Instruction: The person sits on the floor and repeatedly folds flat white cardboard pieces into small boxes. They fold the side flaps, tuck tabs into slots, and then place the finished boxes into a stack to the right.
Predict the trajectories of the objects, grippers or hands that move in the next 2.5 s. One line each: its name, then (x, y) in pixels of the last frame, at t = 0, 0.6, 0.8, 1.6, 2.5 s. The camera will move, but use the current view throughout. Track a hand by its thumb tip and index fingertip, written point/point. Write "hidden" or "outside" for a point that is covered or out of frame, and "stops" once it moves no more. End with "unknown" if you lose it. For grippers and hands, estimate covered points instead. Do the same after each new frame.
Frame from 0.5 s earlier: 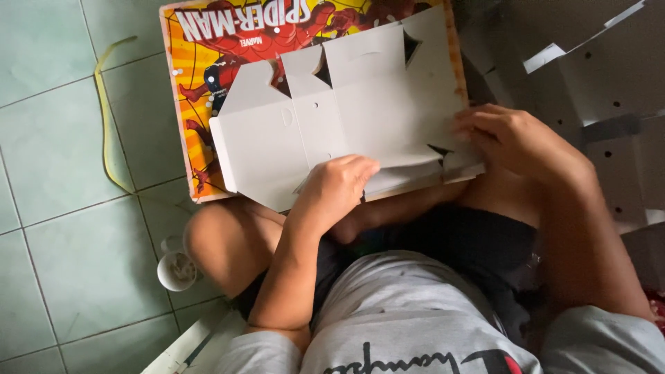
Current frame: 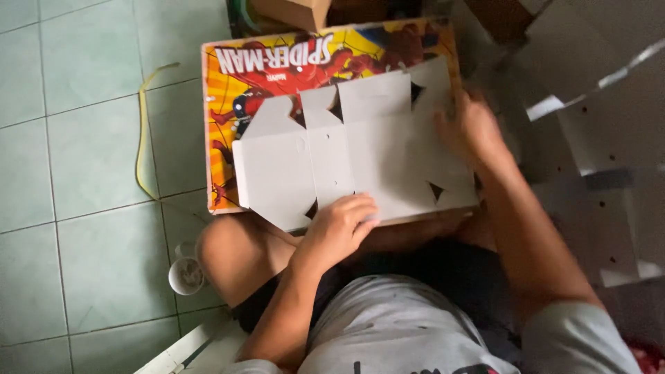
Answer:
flat white die-cut cardboard box blank: (353, 149) (354, 150) (352, 151) (379, 133) (333, 167)
left hand: (376, 221)/(378, 213) (373, 218)/(373, 210) (373, 219)/(373, 211) (372, 224)/(378, 183) (347, 187)/(341, 188)
right hand: (436, 113)/(456, 94) (439, 87)/(430, 62) (430, 102)/(432, 69) (506, 37)/(524, 32) (458, 207)/(445, 184)

